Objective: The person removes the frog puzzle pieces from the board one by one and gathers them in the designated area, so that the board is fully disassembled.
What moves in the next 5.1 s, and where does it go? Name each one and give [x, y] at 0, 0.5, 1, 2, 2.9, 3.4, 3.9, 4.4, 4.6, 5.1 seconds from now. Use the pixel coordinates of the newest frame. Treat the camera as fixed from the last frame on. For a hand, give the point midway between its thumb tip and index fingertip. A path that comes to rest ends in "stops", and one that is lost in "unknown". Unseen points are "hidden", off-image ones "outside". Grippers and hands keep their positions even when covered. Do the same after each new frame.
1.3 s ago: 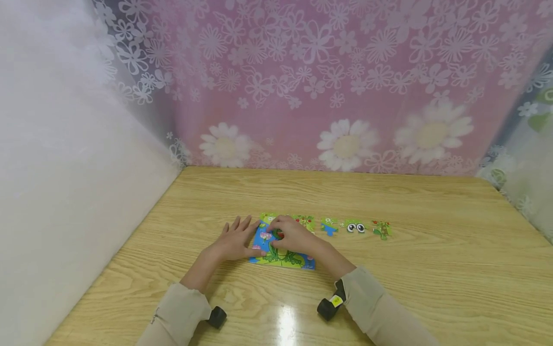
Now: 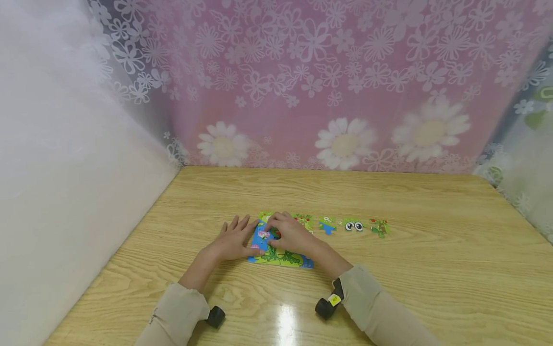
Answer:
blue puzzle piece with large pink lotus: [264, 234] [264, 234] [263, 233] [301, 228] [327, 240] [328, 242] [327, 243] [327, 242] [328, 242] hidden
right hand: [271, 237] [271, 237] [271, 238] [309, 231] [334, 242] [334, 246] [335, 247] [334, 247] [332, 245] [297, 240]

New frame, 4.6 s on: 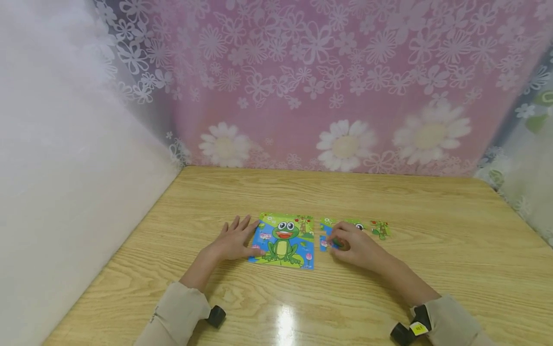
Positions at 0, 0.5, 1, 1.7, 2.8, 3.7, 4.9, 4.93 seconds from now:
puzzle piece with frog's red mouth: [283, 237] [283, 237] [283, 236] [283, 235] [300, 231] [351, 238] [357, 246] [357, 246]
right hand: [333, 246] [298, 240] [287, 236] [287, 236] [305, 232] [358, 239] [362, 248] [362, 248]

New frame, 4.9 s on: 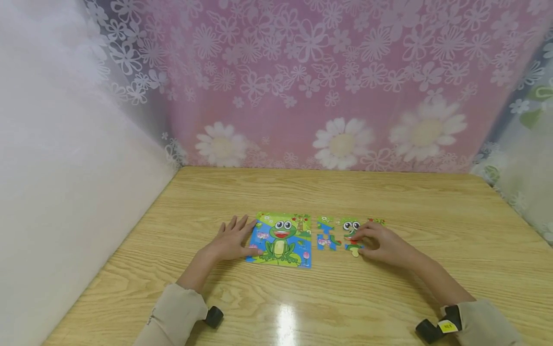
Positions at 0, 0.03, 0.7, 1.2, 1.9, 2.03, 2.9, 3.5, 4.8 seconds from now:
blue puzzle piece with green leaf: [301, 238] [301, 238] [301, 238] [301, 238] [301, 236] [301, 236] [313, 234] [347, 233] [381, 247]
right hand: [360, 246] [360, 246] [340, 238] [304, 236] [300, 237] [301, 237] [314, 232] [351, 233] [385, 248]

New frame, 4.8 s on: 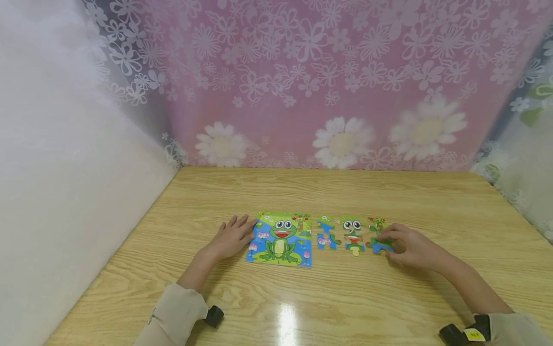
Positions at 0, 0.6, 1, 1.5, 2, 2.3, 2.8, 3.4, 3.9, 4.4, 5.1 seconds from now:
corner puzzle piece with pink flower and lily pad: [257, 253] [257, 253] [257, 253] [257, 253] [257, 253] [257, 253] [257, 253] [257, 253] [258, 252] [259, 250] [283, 250]
right hand: [386, 247] [386, 248] [385, 248] [380, 245] [338, 238] [310, 239] [279, 242] [271, 247] [271, 246] [272, 244] [293, 243]

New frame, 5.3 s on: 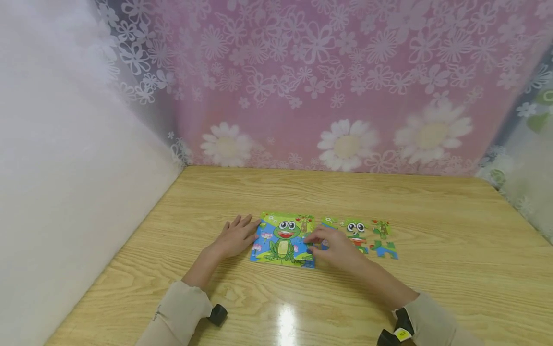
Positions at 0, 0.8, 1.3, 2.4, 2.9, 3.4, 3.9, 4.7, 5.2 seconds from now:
corner puzzle piece with pink flower and lily pad: [303, 251] [330, 263] [331, 265] stops
right hand: [312, 246] [339, 259] [341, 262] [341, 263] [341, 263] [327, 255] [295, 249] stops

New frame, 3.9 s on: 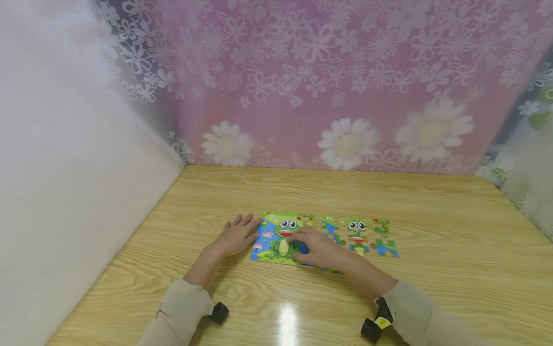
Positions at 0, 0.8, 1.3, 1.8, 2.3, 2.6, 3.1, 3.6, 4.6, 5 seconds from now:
puzzle piece with frog's belly and legs: [283, 253] [283, 250] [284, 249] [298, 247] [337, 251] [355, 257] [362, 265] [362, 267] stops
right hand: [296, 248] [292, 248] [293, 245] [308, 244] [348, 248] [366, 253] [374, 263] [374, 269] [354, 257] [323, 248]

